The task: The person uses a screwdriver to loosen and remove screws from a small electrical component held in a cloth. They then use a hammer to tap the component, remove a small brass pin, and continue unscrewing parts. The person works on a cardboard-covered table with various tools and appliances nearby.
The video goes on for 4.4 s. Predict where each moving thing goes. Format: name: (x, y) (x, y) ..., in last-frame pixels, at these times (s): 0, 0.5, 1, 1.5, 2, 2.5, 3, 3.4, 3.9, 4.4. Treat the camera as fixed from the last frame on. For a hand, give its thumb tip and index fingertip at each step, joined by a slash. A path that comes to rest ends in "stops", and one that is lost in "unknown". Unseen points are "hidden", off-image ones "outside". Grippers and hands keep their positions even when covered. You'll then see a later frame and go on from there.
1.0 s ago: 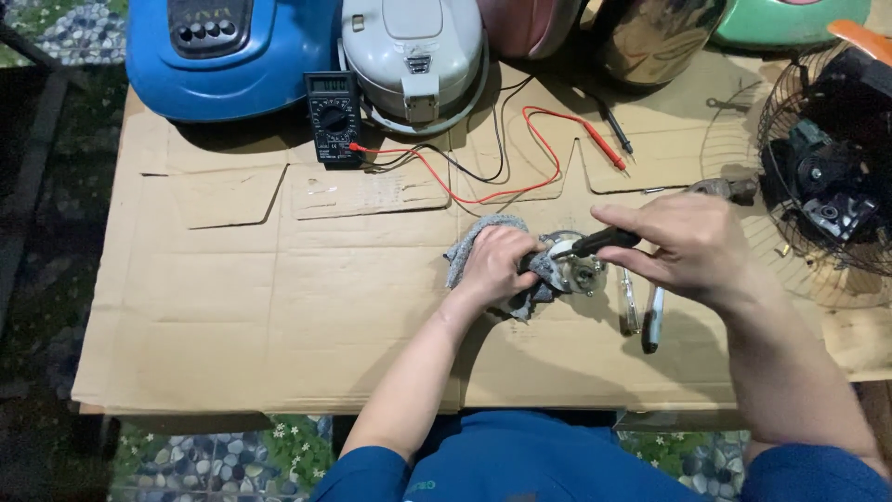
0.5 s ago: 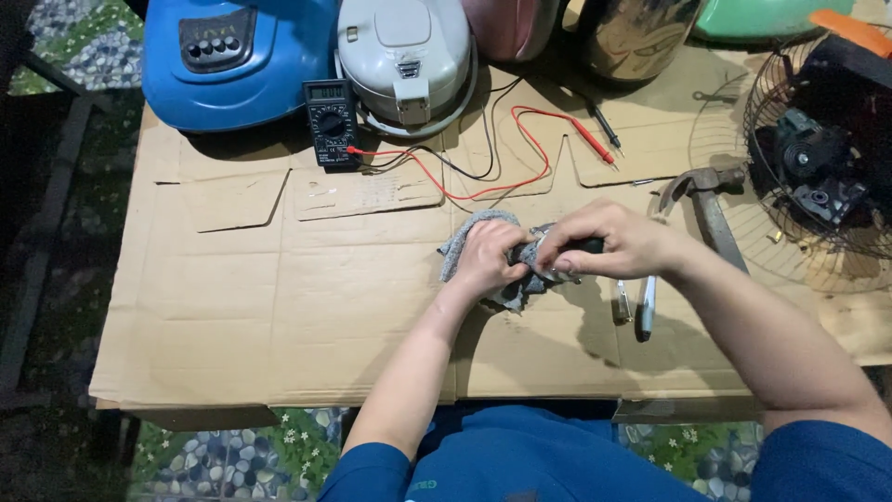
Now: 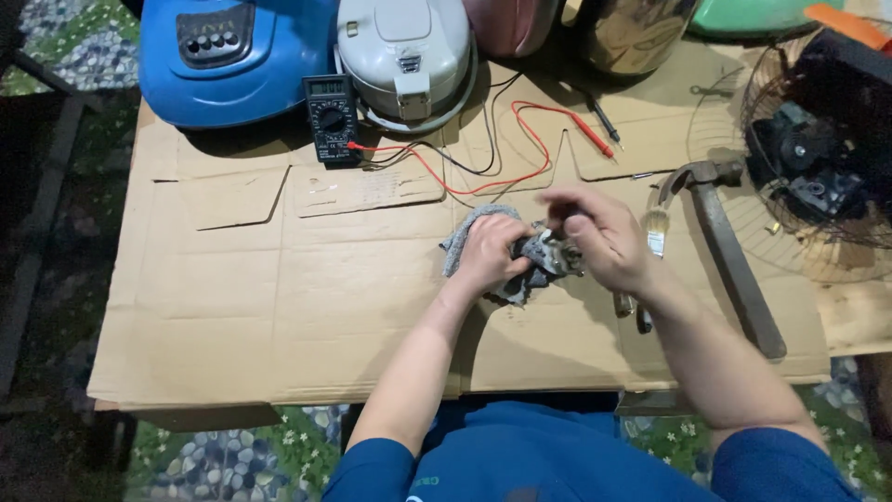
black-handled screwdriver: (563, 223) (569, 216) (577, 215) (580, 217) (585, 223) (577, 229) (564, 217) (565, 222) (609, 223) (610, 227)
right hand: (568, 218)/(540, 197) (565, 183)/(564, 168) (582, 174)/(567, 153) (582, 201)/(594, 149) (559, 223)/(548, 214) (559, 227)/(542, 219) (539, 199)/(539, 167) (537, 229)/(532, 222) (620, 200)/(637, 166) (637, 202)/(635, 198)

